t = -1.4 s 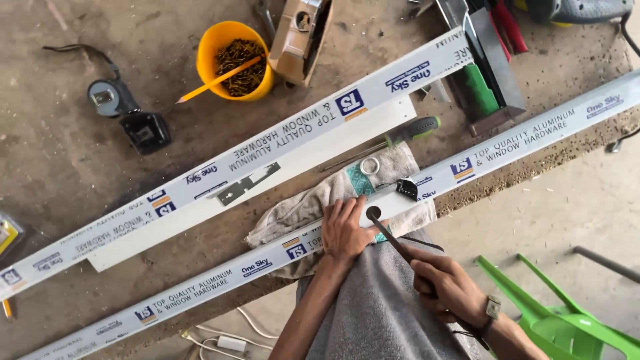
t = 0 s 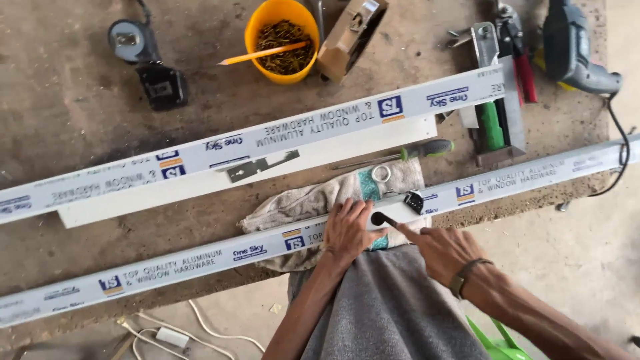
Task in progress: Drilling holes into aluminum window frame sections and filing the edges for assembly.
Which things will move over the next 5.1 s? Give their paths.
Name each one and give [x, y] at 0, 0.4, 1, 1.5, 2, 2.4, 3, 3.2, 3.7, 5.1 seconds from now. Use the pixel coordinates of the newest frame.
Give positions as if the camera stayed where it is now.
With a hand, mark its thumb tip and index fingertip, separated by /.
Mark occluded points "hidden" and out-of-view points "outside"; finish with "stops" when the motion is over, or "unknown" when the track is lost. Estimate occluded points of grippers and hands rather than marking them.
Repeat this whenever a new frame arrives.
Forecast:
metal hand file: [412, 236] [454, 228] [475, 177] [460, 185] [454, 193] [440, 184] [429, 163] stops
small silver lock ring: [381, 174] [381, 174] [377, 190] [373, 221] [374, 219] [355, 204] [334, 171] stops
left hand: [391, 225]/[369, 203] [385, 216]/[370, 206] [388, 195]/[375, 184] [386, 234]/[373, 209] [385, 237]/[373, 211] [362, 207]/[355, 205] [361, 248]/[342, 218] [356, 248]/[344, 221] [368, 249]/[351, 223] [313, 297]/[293, 286]
right hand: [430, 252]/[400, 229] [469, 246]/[458, 213] [498, 192]/[489, 175] [484, 200]/[473, 180] [475, 209]/[466, 195] [459, 200]/[450, 179] [438, 198]/[433, 182] [435, 227]/[431, 194] [433, 227]/[429, 195] [402, 341]/[391, 338]

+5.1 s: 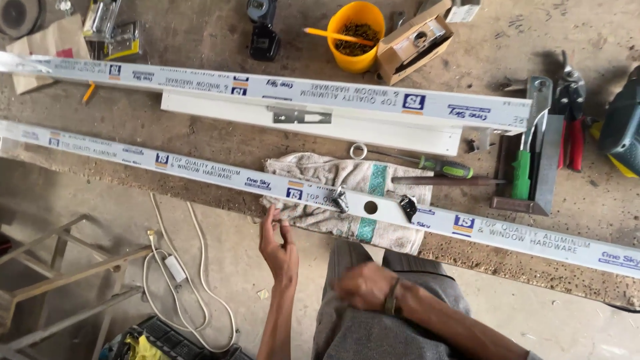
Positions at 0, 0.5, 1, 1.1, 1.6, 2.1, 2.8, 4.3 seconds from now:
long aluminum frame section with drilled hole: [322, 196] [322, 196] [321, 208] [320, 212] [321, 206] [320, 203] [308, 195] [308, 195]
small silver lock ring: [358, 151] [358, 151] [358, 151] [358, 151] [358, 151] [358, 151] [358, 151] [361, 208]
left hand: [284, 225]/[273, 206] [305, 237]/[314, 218] [315, 222]/[316, 194] [312, 224]/[319, 194] [306, 215]/[315, 194] [314, 217]/[315, 192] [353, 172]/[348, 165] [370, 214]/[363, 194]
right hand: [336, 302]/[328, 293] [424, 223]/[434, 199] [435, 245]/[448, 220] [436, 250]/[445, 221] [439, 241]/[443, 215] [441, 241]/[445, 213] [484, 197]/[487, 188] [472, 118]/[455, 80]

